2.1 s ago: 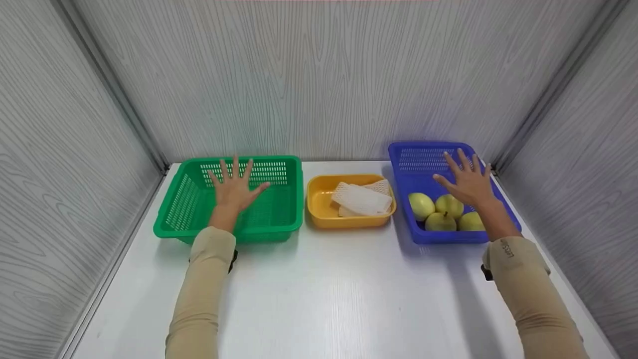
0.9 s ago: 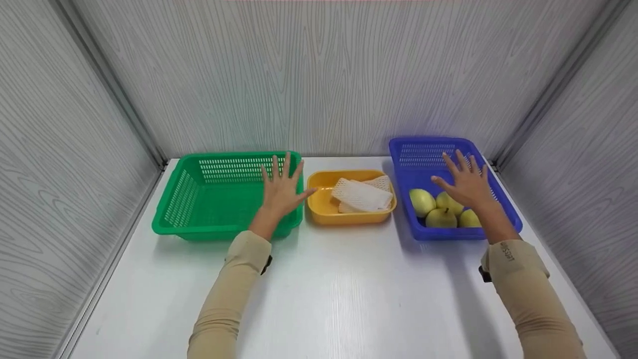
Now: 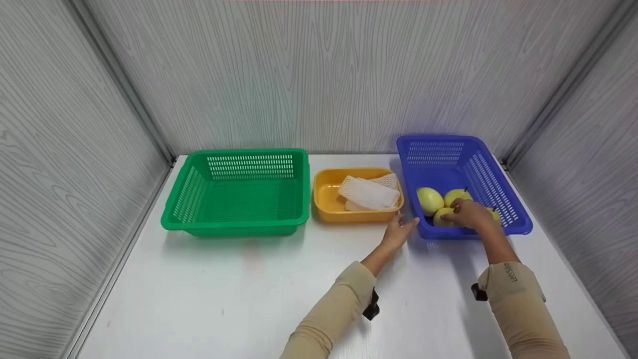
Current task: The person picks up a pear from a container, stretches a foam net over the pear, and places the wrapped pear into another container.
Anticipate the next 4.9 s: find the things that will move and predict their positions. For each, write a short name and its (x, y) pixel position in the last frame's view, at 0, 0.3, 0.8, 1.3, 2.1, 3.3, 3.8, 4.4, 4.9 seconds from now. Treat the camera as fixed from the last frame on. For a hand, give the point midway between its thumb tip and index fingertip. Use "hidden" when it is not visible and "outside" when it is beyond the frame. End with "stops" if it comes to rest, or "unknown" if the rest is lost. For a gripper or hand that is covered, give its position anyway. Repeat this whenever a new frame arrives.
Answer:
yellow-green pear: (448, 217) (448, 217) (447, 218) (447, 217) (447, 215) (445, 208) (439, 205) (407, 211) (385, 224)
left hand: (407, 210) (410, 213) (421, 216) (420, 216) (420, 216) (419, 214) (412, 206) (399, 207) (378, 218)
right hand: (441, 207) (441, 207) (440, 207) (440, 209) (443, 206) (440, 195) (431, 192) (399, 201) (381, 215)

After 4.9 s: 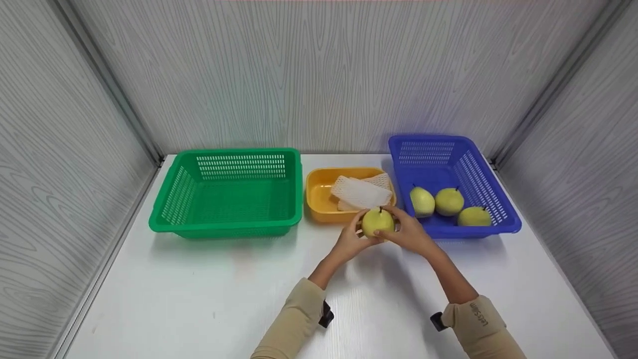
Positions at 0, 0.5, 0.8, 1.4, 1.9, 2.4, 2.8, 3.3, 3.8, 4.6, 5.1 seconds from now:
yellow-green pear: (378, 223) (366, 234) (361, 241) (355, 247) (351, 249) stops
left hand: (371, 217) (361, 227) (357, 235) (350, 241) (348, 242) (347, 244) (347, 243) (328, 223) (308, 202) (313, 200) (313, 201)
right hand: (374, 214) (364, 227) (359, 233) (352, 240) (349, 242) (349, 243) (349, 243) (362, 223) (369, 193) (377, 185) (375, 192)

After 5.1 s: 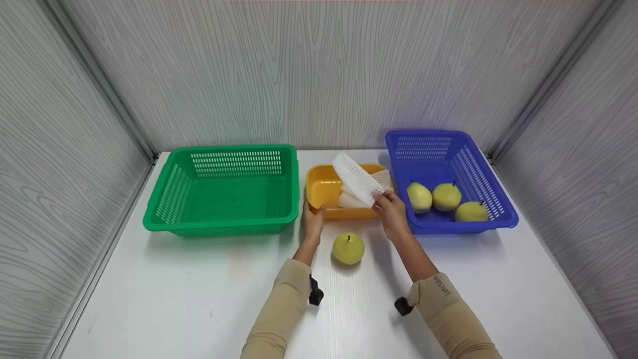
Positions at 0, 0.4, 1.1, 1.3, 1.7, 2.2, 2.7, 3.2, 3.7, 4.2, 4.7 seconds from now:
white foam net sleeve: (359, 179) (360, 180) (363, 179) (361, 180) (361, 182) (374, 187) (377, 190) (369, 197) (369, 205) (357, 222) (352, 232)
left hand: (310, 198) (311, 197) (346, 201) (354, 204) (353, 204) (350, 205) (345, 203) (340, 203) (341, 204) (333, 215) (330, 226)
right hand: (372, 188) (373, 191) (369, 193) (368, 192) (365, 197) (368, 202) (367, 202) (366, 206) (369, 207) (368, 218) (365, 228)

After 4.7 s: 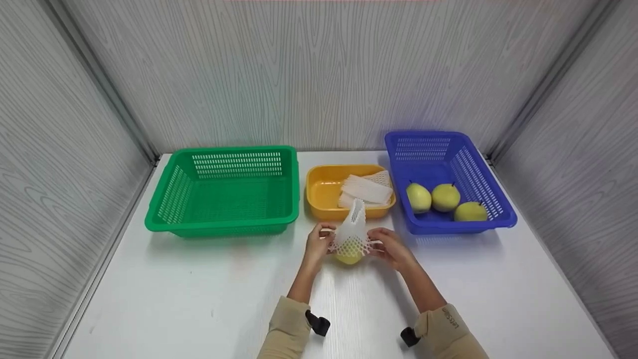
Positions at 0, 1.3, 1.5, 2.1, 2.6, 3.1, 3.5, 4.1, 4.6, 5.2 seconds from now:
yellow-green pear: (349, 249) (349, 249) (350, 249) (349, 249) (349, 249) (349, 248) (349, 248) (348, 247) (348, 248) (351, 236)
white foam net sleeve: (352, 232) (351, 228) (353, 230) (349, 240) (349, 241) (349, 239) (349, 243) (347, 244) (348, 245) (351, 235)
left hand: (330, 226) (342, 232) (343, 235) (339, 242) (339, 242) (344, 235) (341, 242) (340, 244) (339, 245) (337, 233)
right hand: (364, 228) (349, 230) (351, 234) (350, 240) (353, 239) (350, 233) (350, 238) (353, 241) (352, 243) (356, 232)

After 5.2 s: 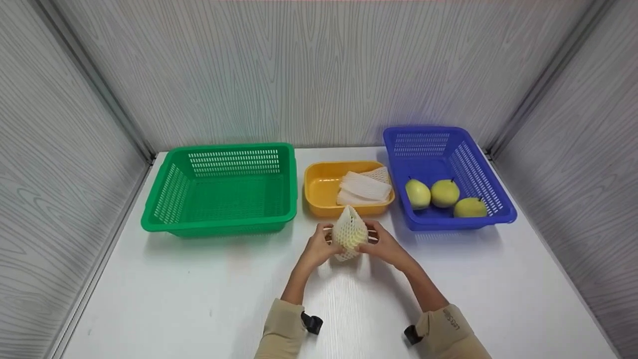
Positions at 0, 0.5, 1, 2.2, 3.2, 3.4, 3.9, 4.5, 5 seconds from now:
yellow-green pear: (350, 233) (354, 219) (359, 217) (360, 220) (360, 217) (360, 217) (354, 211) stops
white foam net sleeve: (350, 232) (354, 219) (359, 217) (358, 221) (358, 216) (360, 215) (352, 211) stops
left hand: (335, 231) (337, 219) (342, 217) (347, 192) (344, 207) (345, 211) (331, 208) (334, 206) (336, 206)
right hand: (355, 229) (359, 217) (360, 214) (359, 215) (360, 213) (361, 212) (363, 209) (366, 209) (371, 205)

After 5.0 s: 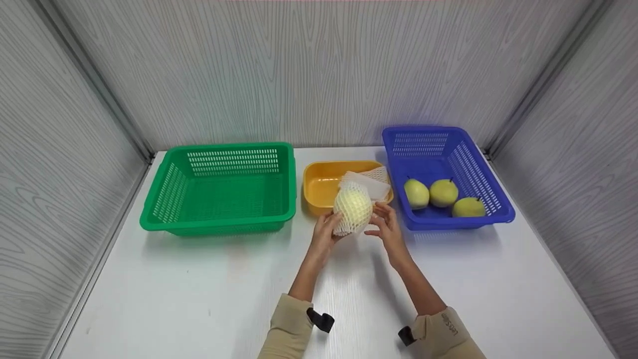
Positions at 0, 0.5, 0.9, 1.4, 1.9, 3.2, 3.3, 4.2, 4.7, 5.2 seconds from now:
yellow-green pear: (353, 207) (357, 210) (353, 208) (344, 207) (351, 216) (364, 214) (365, 215) (358, 222) (351, 221) (346, 215)
white foam net sleeve: (352, 209) (357, 212) (353, 209) (344, 207) (351, 216) (363, 215) (364, 216) (358, 223) (351, 222) (346, 215)
left hand: (335, 205) (336, 207) (329, 204) (329, 206) (340, 214) (343, 215) (346, 219) (349, 215) (340, 214) (336, 212)
right hand: (370, 204) (366, 207) (370, 201) (366, 202) (363, 204) (367, 209) (370, 209) (364, 208) (360, 211) (352, 214)

